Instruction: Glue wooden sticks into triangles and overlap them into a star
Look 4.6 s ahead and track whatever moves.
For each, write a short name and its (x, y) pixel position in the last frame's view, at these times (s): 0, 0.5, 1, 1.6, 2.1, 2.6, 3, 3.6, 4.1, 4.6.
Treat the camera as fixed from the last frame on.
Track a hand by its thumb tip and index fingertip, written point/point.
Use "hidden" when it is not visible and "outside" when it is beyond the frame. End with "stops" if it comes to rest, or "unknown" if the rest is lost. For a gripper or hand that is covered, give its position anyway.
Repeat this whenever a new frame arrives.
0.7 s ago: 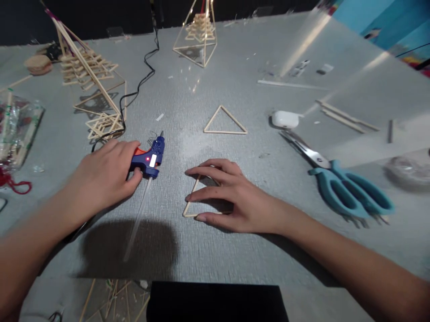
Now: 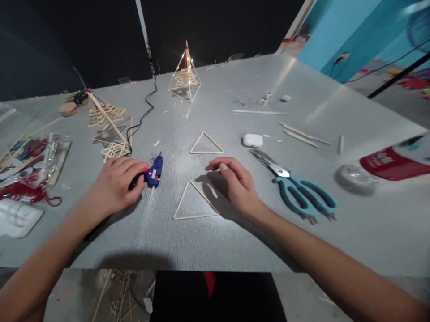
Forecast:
left hand: (143, 177)/(150, 168) (183, 202)/(190, 186) (189, 220)/(190, 190) (189, 217)/(191, 192) (190, 217)/(193, 192) (190, 217)/(192, 193) (190, 217)/(194, 193) (191, 216)/(195, 193) (177, 204)/(190, 189) (186, 214)/(183, 193)
right hand: (220, 168)/(207, 166) (205, 187)/(188, 182) (202, 190)/(189, 183) (200, 195)/(189, 183) (200, 194)/(189, 184) (207, 187)/(193, 173) (204, 191)/(189, 184) (205, 191)/(192, 177) (202, 205)/(190, 185) (194, 228)/(184, 191)

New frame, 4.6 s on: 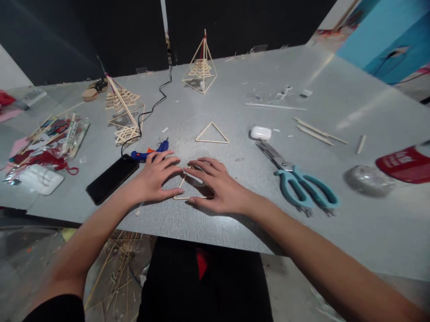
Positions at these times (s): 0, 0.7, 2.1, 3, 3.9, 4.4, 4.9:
left hand: (183, 192)/(182, 174) (184, 193)/(184, 168) (185, 202)/(192, 175) (185, 199)/(195, 176) (180, 190)/(193, 177) stops
right hand: (188, 203)/(183, 171) (187, 196)/(186, 166) (189, 201)/(187, 162) (193, 194)/(188, 165) (192, 201)/(189, 165) stops

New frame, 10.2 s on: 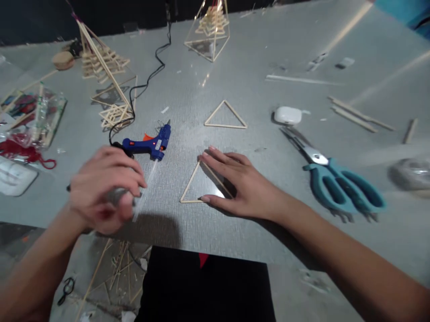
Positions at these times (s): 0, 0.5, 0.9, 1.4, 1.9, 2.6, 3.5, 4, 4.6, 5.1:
left hand: (135, 194)/(131, 195) outside outside unknown

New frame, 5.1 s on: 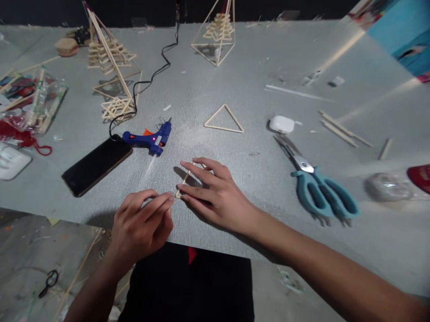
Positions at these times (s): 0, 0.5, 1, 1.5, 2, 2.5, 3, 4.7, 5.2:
left hand: (166, 210)/(175, 200) (168, 209)/(176, 200) (169, 209)/(180, 198) (170, 210)/(181, 198) (172, 211)/(181, 201) (171, 209)/(180, 196) (164, 206)/(165, 180) (155, 216)/(159, 220) unknown
right hand: (186, 195)/(178, 188) (186, 196)/(178, 187) (186, 196)/(178, 187) (186, 195)/(178, 187) (186, 196)/(178, 188) (186, 196)/(177, 188) (185, 197)/(177, 189) (226, 163)/(212, 162) (236, 141)/(231, 137)

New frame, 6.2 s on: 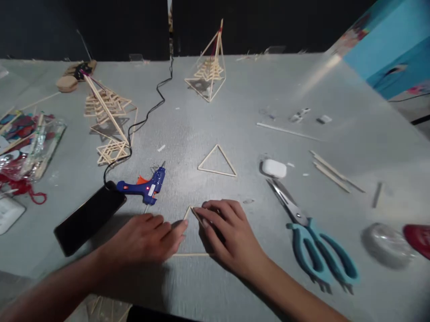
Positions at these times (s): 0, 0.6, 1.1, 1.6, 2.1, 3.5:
left hand: (176, 234)/(184, 223) (178, 226)/(183, 218) (169, 224)/(184, 221) (179, 244)/(180, 241) (171, 261)/(164, 256) (162, 245)/(161, 253)
right hand: (208, 222)/(195, 211) (213, 220)/(199, 209) (232, 213)/(220, 213) (226, 225)/(216, 225) (225, 229)/(214, 229) (222, 227)/(211, 221)

